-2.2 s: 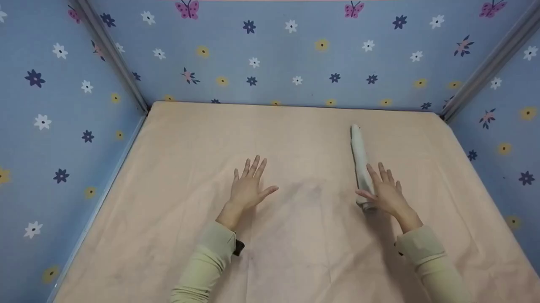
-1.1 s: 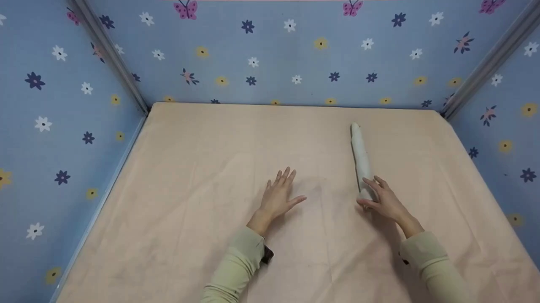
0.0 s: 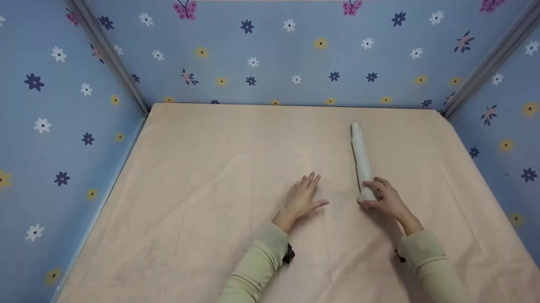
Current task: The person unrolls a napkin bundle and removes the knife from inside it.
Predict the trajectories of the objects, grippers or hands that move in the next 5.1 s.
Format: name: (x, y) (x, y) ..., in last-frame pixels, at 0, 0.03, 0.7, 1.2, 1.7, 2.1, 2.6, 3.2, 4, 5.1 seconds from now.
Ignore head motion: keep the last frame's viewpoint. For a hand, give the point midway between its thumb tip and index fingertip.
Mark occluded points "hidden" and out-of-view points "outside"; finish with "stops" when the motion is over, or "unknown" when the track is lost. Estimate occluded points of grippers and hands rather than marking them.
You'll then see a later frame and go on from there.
right hand: (357, 189) (357, 189) (360, 187) (367, 186) (372, 185) (378, 186) (386, 186) (394, 186) (391, 188) (375, 194)

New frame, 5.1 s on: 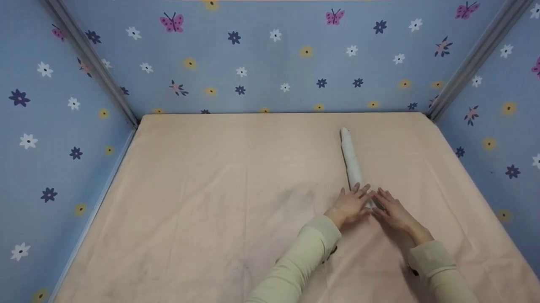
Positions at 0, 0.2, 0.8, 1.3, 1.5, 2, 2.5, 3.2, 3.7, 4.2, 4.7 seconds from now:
pale green cloth napkin: (354, 172) (354, 172) (353, 172) (352, 172) (351, 171) (350, 171) (348, 171) stops
left hand: (367, 197) (367, 198) (365, 199) (363, 200) (361, 200) (359, 199) (355, 199) (347, 199) stops

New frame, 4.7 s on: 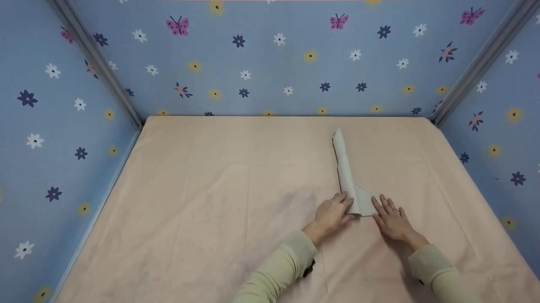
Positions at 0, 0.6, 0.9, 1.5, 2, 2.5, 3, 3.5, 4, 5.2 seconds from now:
left hand: (347, 203) (357, 198) (359, 196) (359, 195) (357, 196) (354, 197) unknown

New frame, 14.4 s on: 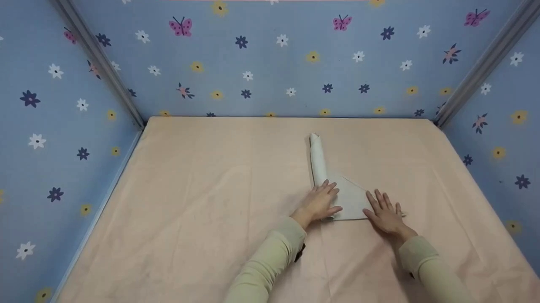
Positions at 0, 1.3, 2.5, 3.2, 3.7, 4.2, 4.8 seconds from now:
pale green cloth napkin: (337, 188) (334, 186) (331, 187) (330, 187) stops
left hand: (334, 195) (329, 201) (323, 200) (319, 200) (317, 199) unknown

